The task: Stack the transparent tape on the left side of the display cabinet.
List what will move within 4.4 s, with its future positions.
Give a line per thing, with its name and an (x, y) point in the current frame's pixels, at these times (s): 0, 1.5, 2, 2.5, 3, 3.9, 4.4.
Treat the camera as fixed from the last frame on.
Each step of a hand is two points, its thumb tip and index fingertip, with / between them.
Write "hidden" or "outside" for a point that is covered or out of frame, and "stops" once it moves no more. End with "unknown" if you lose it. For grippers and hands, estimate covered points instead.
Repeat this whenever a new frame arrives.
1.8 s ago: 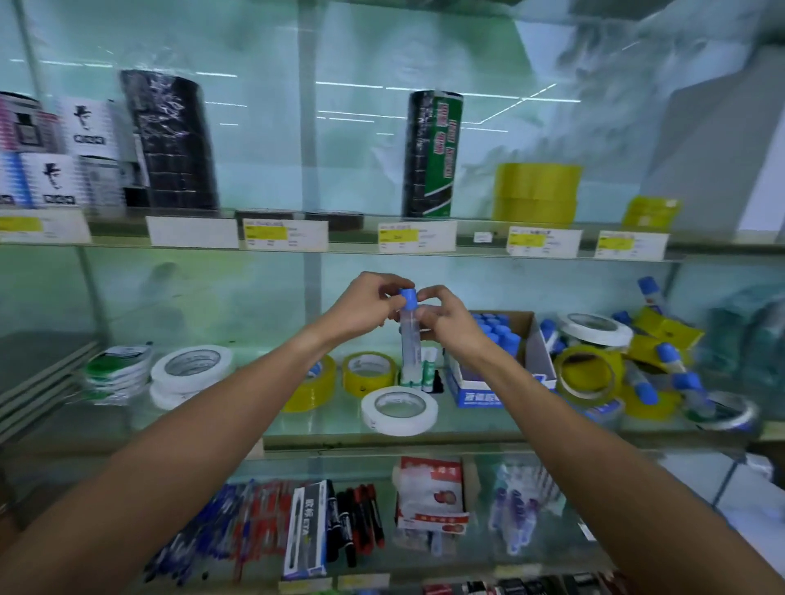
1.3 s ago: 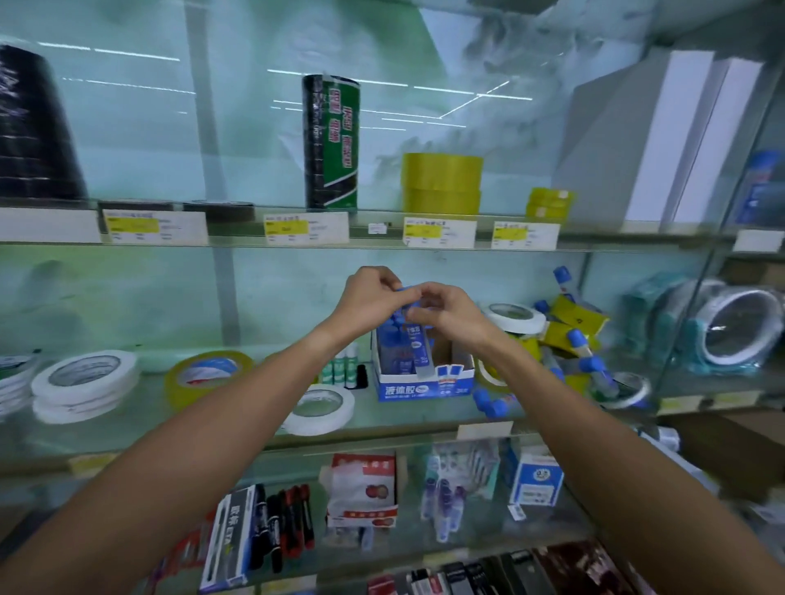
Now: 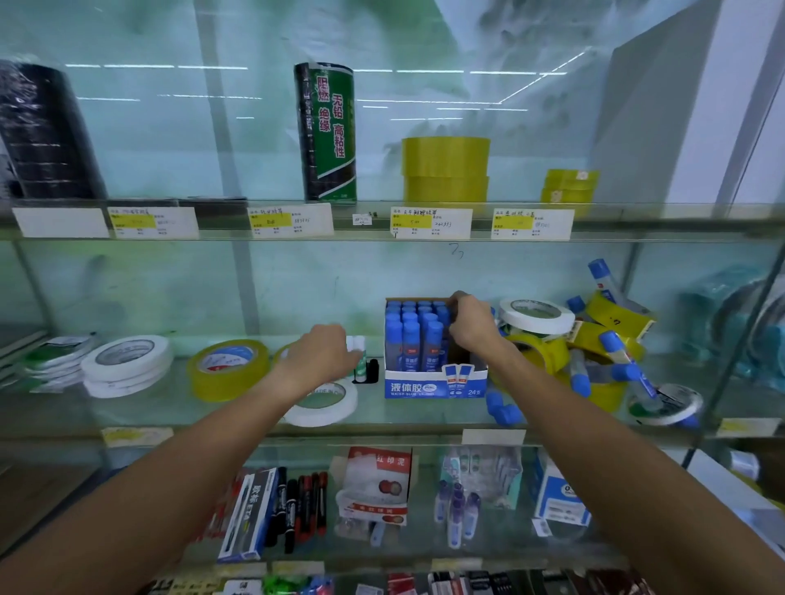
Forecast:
white tape roll: (321, 402) (199, 318) (116, 338) (128, 345) (113, 347) stops
white tape roll: (536, 315) (536, 315) (536, 315) (536, 315) (536, 315) (559, 316) (510, 283)
left hand: (357, 350)/(337, 360) (201, 342)/(184, 328) (134, 346)/(113, 348) (152, 368)/(113, 348) (170, 361)/(108, 331) (358, 332)/(368, 333) (411, 317)/(419, 305)
right hand: (454, 327)/(450, 307) (215, 341)/(214, 324) (191, 354)/(187, 324) (228, 343)/(224, 323) (320, 312)/(307, 310) (520, 322)/(527, 311) (518, 319)/(509, 299)

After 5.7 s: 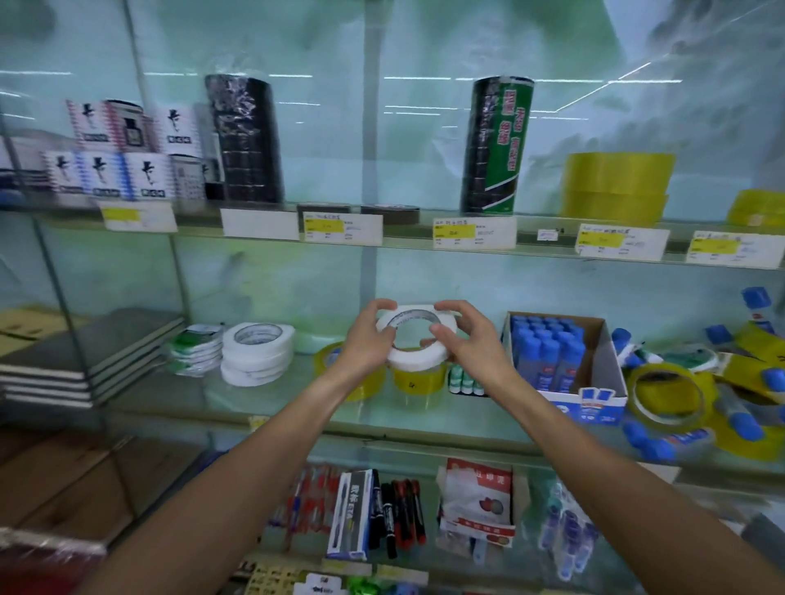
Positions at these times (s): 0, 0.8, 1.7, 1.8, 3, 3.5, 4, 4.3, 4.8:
white tape roll: (416, 336) (289, 308) (268, 329) (260, 328) stops
blue-capped liquid glue bottle: (624, 345) (624, 345) (624, 345) (624, 345) (628, 327) (644, 311) (630, 337) (605, 339) (591, 353)
left hand: (389, 329)/(397, 307) (311, 320)/(288, 329) (282, 341)/(259, 332) (302, 339)/(291, 329) (532, 375)/(542, 378) (622, 296)/(620, 296) (636, 301)/(617, 302) (604, 309)/(612, 300) (586, 335)/(590, 337)
right hand: (434, 327)/(434, 309) (368, 326)/(374, 314) (408, 342)/(407, 339) (421, 342)/(418, 340) (637, 332)/(631, 312) (656, 291)/(647, 272) (605, 314)/(624, 292) (600, 344)/(602, 338) (572, 367)/(582, 367)

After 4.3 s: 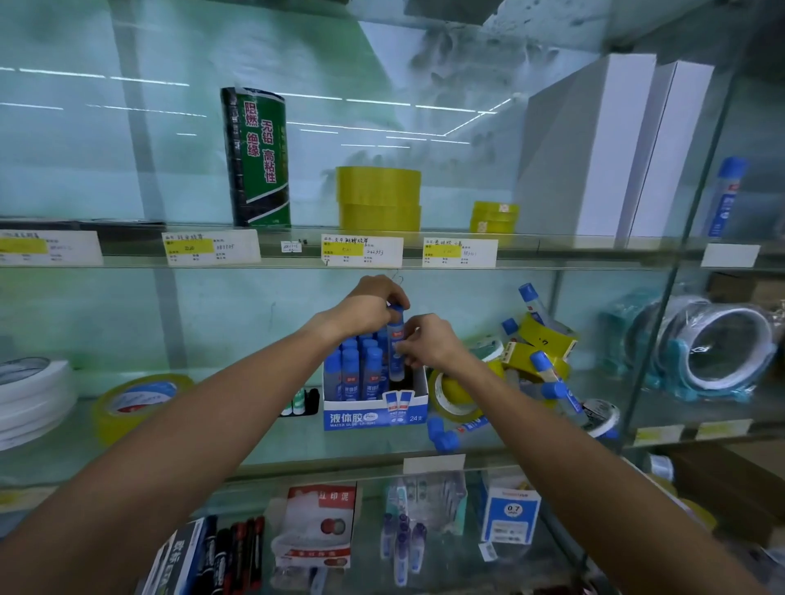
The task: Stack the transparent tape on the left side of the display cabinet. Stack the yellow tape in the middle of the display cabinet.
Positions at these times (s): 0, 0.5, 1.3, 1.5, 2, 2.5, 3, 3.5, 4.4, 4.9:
blue-capped liquid glue bottle: (396, 342) (388, 358) (386, 360) (386, 360) hidden hidden hidden hidden hidden hidden
wrapped tape roll with green label: (487, 348) (487, 348) (487, 348) (471, 335) (429, 299) (327, 317) (145, 339) outside outside outside
left hand: (396, 314)/(405, 305) (386, 340)/(390, 342) (387, 325)/(393, 328) (389, 328)/(395, 331) (412, 312)/(405, 291) (304, 321)/(312, 307) (199, 363)/(144, 313) (8, 354)/outside outside (126, 360)/(138, 360)
right hand: (399, 347)/(404, 341) (381, 373)/(391, 371) (445, 350)/(434, 342) (444, 336)/(437, 330) (451, 283)/(446, 272) (363, 297)/(356, 296) (217, 324)/(210, 335) (83, 342)/(82, 351) (161, 352)/(158, 363) (311, 354)/(299, 351)

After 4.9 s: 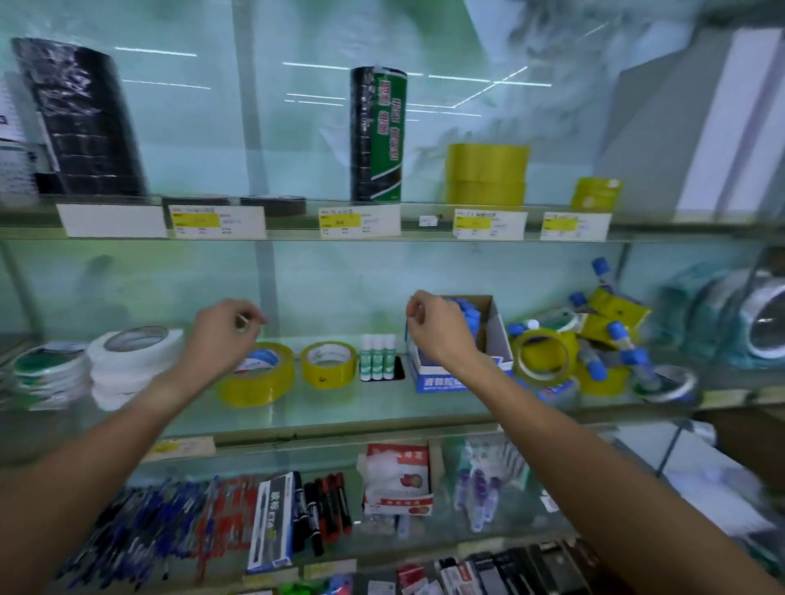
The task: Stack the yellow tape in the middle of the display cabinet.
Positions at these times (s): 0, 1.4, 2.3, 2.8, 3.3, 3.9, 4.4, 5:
blue-capped liquid glue bottle: (556, 394) hidden (523, 363) (501, 325) (488, 319) (475, 337) hidden hidden
yellow tape roll: (543, 355) (543, 355) (543, 355) (543, 355) (543, 355) (543, 355) (552, 362) (502, 286)
left hand: (253, 327)/(264, 327) (436, 393)/(449, 400) (524, 347)/(518, 334) (520, 312)/(510, 295) (504, 301)/(507, 289) (483, 323)/(488, 317) (504, 317)/(498, 314) (521, 271)/(502, 287)
right hand: (419, 322)/(409, 319) (553, 353)/(546, 350) (524, 320)/(543, 330) (511, 273)/(524, 301) (498, 319)/(497, 314) (513, 322)/(515, 317) (557, 350)/(553, 336) (500, 305)/(502, 270)

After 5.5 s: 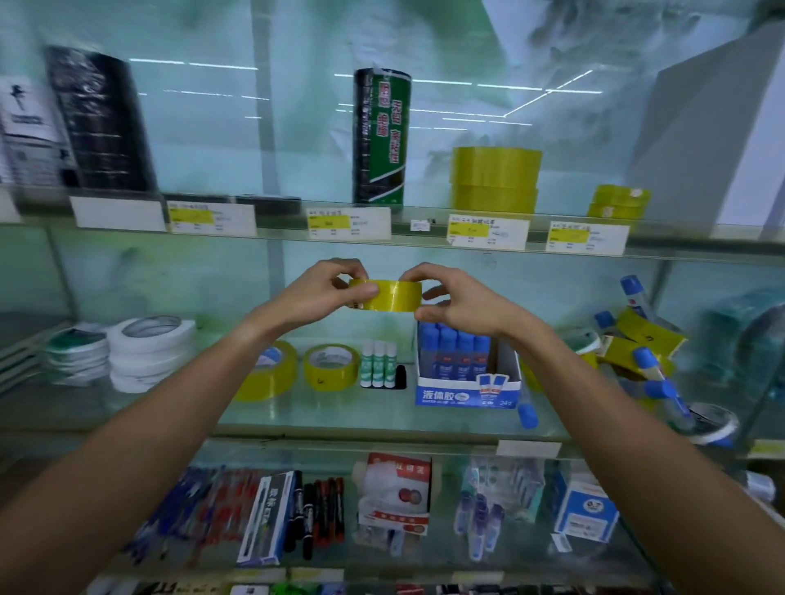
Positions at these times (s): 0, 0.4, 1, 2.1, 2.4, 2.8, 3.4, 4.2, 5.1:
yellow tape roll: (386, 294) (327, 313) (326, 347) (325, 341) stops
green and white glue stick: (549, 343) (549, 343) (549, 343) hidden hidden (528, 303) (422, 313) (365, 360) (365, 360)
left hand: (384, 287)/(366, 295) (323, 323)/(319, 307) (315, 368)/(316, 350) (410, 330)/(413, 331) (418, 330)/(422, 332) (427, 321)/(435, 318) (433, 318)/(431, 306) (360, 346)/(369, 345) (366, 343)/(374, 337)
right hand: (414, 313)/(402, 285) (330, 332)/(334, 315) (337, 359)/(328, 344) (525, 321)/(525, 306) (539, 345)/(544, 334) (541, 291)/(537, 281) (422, 285)/(433, 286) (412, 330)/(404, 324) (406, 331)/(398, 324)

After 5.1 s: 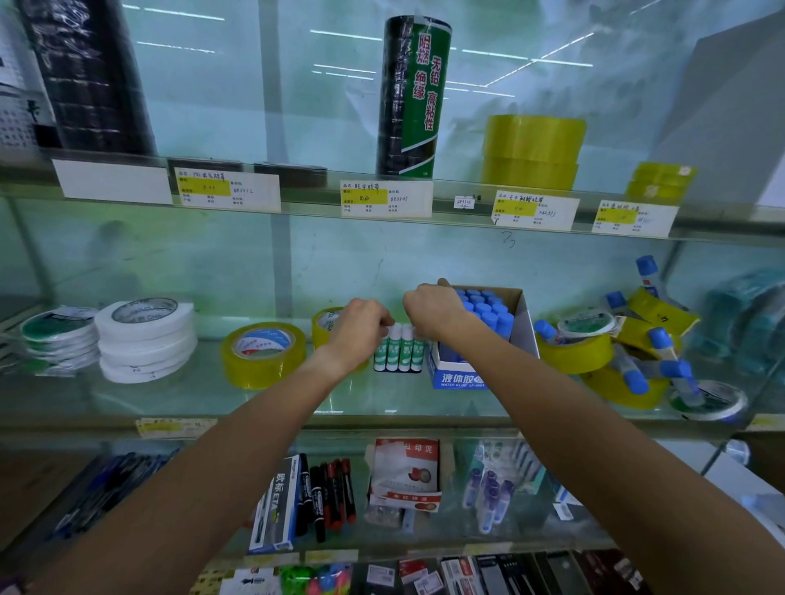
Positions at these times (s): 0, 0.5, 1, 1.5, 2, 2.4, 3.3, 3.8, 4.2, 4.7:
blue-capped liquid glue bottle: (552, 396) (552, 396) (552, 396) (555, 398) (579, 354) (572, 322) (518, 303) hidden hidden hidden
left hand: (382, 326)/(390, 319) (379, 327)/(389, 322) (392, 325)/(398, 313) (422, 328)/(434, 324) (480, 311)/(497, 310) (577, 311)/(566, 282) (516, 287)/(507, 278) (511, 303)/(500, 297) (525, 293)/(517, 287) (556, 318)/(557, 319)
right hand: (424, 313)/(415, 306) (426, 311)/(416, 306) (504, 276)/(487, 257) (535, 392)/(552, 383) (572, 328)/(591, 331) (558, 278)/(585, 292) (513, 304)/(506, 309) (520, 320)/(507, 323) (599, 309)/(597, 310) (640, 359)/(633, 344)

